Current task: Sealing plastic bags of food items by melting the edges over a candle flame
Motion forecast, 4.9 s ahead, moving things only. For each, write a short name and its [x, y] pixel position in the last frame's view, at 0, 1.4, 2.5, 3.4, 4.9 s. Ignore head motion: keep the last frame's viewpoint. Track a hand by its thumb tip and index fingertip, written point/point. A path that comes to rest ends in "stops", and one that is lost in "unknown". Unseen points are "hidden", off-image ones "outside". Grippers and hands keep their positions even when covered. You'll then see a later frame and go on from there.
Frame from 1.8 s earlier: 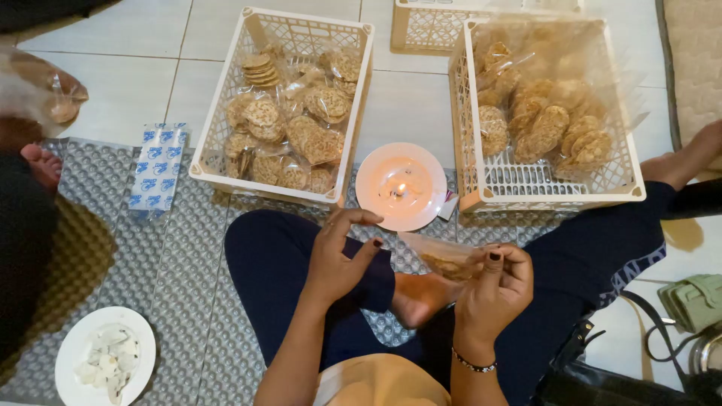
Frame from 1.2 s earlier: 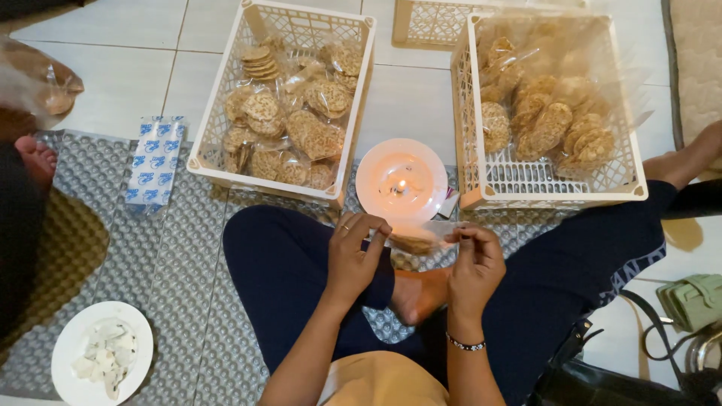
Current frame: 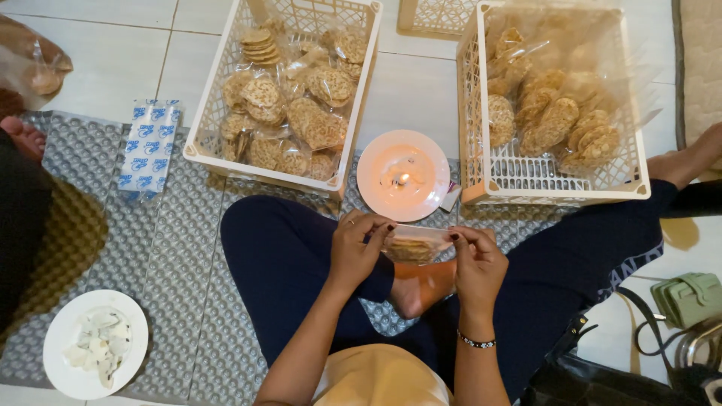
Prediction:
small clear plastic bag of crackers: [413, 246] [415, 267] [416, 266] [451, 270] [415, 262]
left hand: [391, 225]/[394, 225] [393, 237]/[397, 240] [353, 207]/[354, 203] [426, 265]/[427, 232] [408, 269]/[400, 272]
right hand: [452, 231]/[451, 228] [444, 254]/[438, 255] [460, 262]/[451, 263] [485, 270]/[475, 273] [440, 266]/[440, 267]

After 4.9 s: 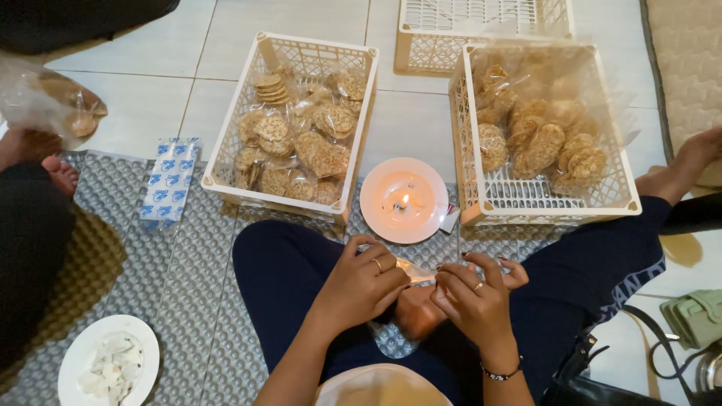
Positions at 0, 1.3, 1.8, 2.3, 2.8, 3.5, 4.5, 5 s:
small clear plastic bag of crackers: [415, 273] [415, 282] [434, 298] [433, 277] [427, 277] [416, 270] [425, 266] [423, 265]
left hand: [408, 279]/[401, 281] [409, 292]/[408, 292] [426, 294]/[417, 296] [432, 281]/[423, 282] [418, 277]/[408, 278] [415, 267]/[408, 266] [411, 262]/[412, 262] [418, 258]/[421, 254]
right hand: [440, 278]/[440, 279] [418, 293]/[423, 292] [451, 290]/[456, 289] [445, 275]/[440, 264] [453, 271]/[452, 264] [419, 269]/[424, 264] [477, 253]/[478, 246] [426, 264]/[426, 266]

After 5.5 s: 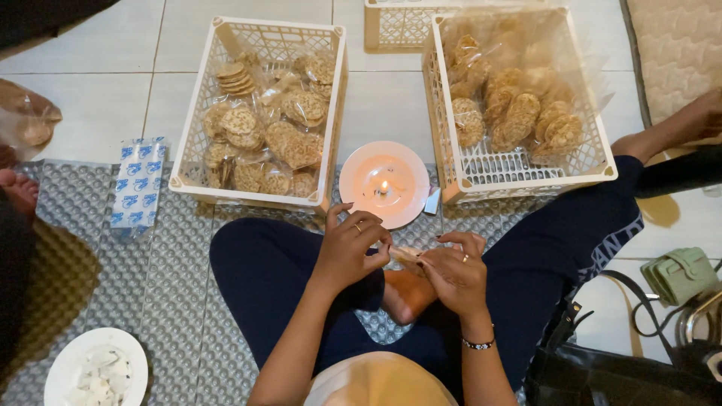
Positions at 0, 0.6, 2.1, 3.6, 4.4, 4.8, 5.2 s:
small clear plastic bag of crackers: [406, 257] [396, 252] [386, 249] [391, 252] [407, 251] [414, 245] [411, 256]
left hand: [386, 242]/[382, 243] [400, 253]/[401, 233] [389, 257]/[385, 239] [376, 251]/[370, 252] [408, 255]/[411, 243] [415, 253]/[414, 250] [405, 249]/[403, 247]
right hand: [420, 258]/[420, 261] [410, 248]/[408, 250] [396, 258]/[396, 255] [404, 258]/[398, 256] [413, 256]/[407, 253] [424, 255]/[425, 255] [425, 251]/[422, 250]

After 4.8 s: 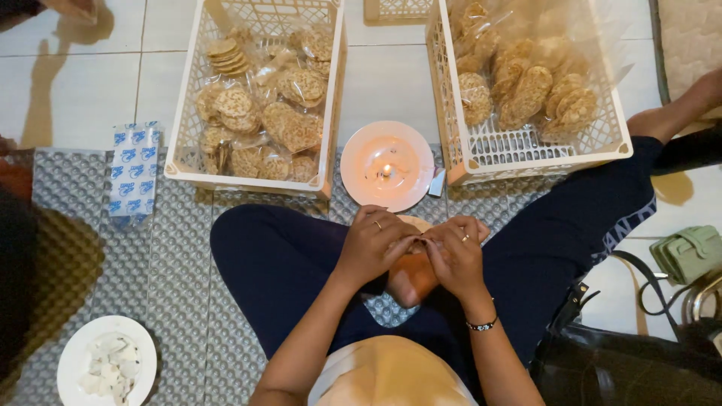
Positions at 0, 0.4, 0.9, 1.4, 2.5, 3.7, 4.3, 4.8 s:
small clear plastic bag of crackers: [414, 229] [411, 240] [411, 236] [407, 250] [378, 232] [394, 239] [399, 231] [393, 231]
left hand: [415, 237]/[414, 234] [405, 233]/[403, 231] [408, 233]/[402, 233] [407, 242]/[395, 242] [374, 230]/[364, 230] [392, 239]/[387, 238] [394, 236]/[389, 235] [390, 232]/[384, 231]
right hand: [425, 238]/[425, 238] [426, 235]/[422, 234] [418, 235]/[413, 230] [420, 245]/[421, 237] [442, 209]/[439, 204] [404, 240]/[408, 233] [414, 215]/[411, 214] [418, 211]/[412, 212]

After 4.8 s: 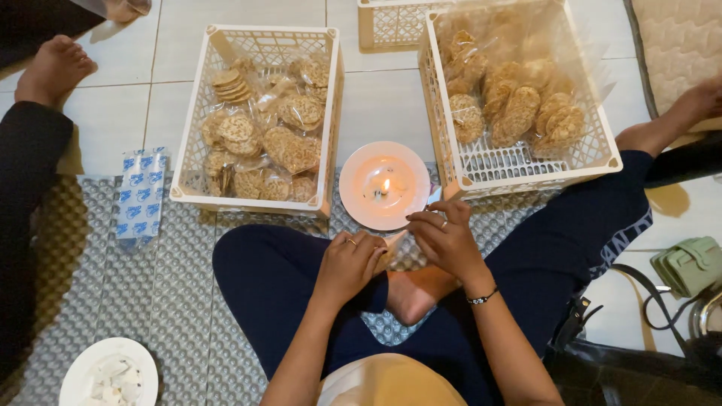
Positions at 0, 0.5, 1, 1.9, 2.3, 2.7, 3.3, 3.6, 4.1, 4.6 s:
small clear plastic bag of crackers: [390, 247] [400, 248] [396, 237] [392, 235] [392, 232] stops
left hand: [387, 249]/[381, 248] [391, 236]/[391, 233] [390, 213]/[389, 212] [381, 204]/[383, 203] [379, 202]/[380, 203] [379, 200]/[379, 201] [377, 195]/[377, 197] [376, 196]/[377, 197] stops
right hand: [414, 227]/[408, 229] [408, 231]/[407, 228] [409, 208]/[405, 207] [403, 198]/[401, 197] [399, 195]/[401, 190] [398, 195]/[399, 195] [401, 191]/[401, 190] [399, 192]/[398, 189] [396, 194]/[396, 193] [392, 194]/[395, 193]

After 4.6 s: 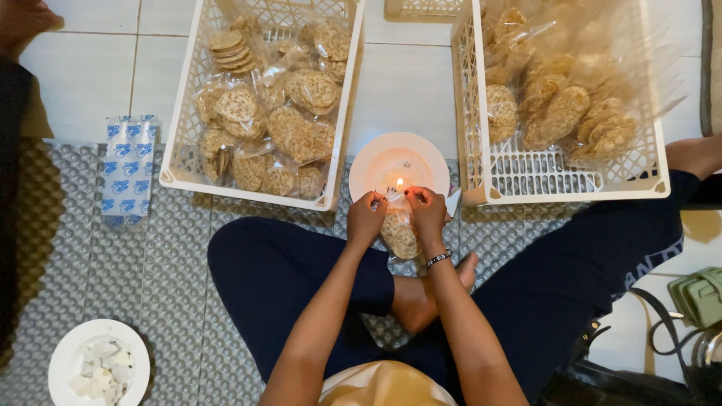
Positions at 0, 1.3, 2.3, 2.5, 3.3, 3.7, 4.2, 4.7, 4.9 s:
small clear plastic bag of crackers: [398, 231] [397, 239] [420, 265] [423, 274] [434, 300] [425, 295] [427, 295] [434, 297] [436, 298]
left hand: [384, 199]/[384, 200] [387, 210]/[383, 203] [413, 262]/[412, 261] [421, 281]/[417, 279] [423, 305]/[417, 304] [428, 310]/[417, 309] [426, 309]/[420, 310] [423, 305]/[423, 307] [428, 301]/[422, 300]
right hand: [405, 193]/[408, 191] [402, 203]/[406, 202] [427, 268]/[444, 248] [425, 287]/[439, 275] [420, 312]/[458, 278] [427, 306]/[440, 306] [432, 311]/[447, 310] [431, 316]/[455, 304] [437, 313]/[457, 303]

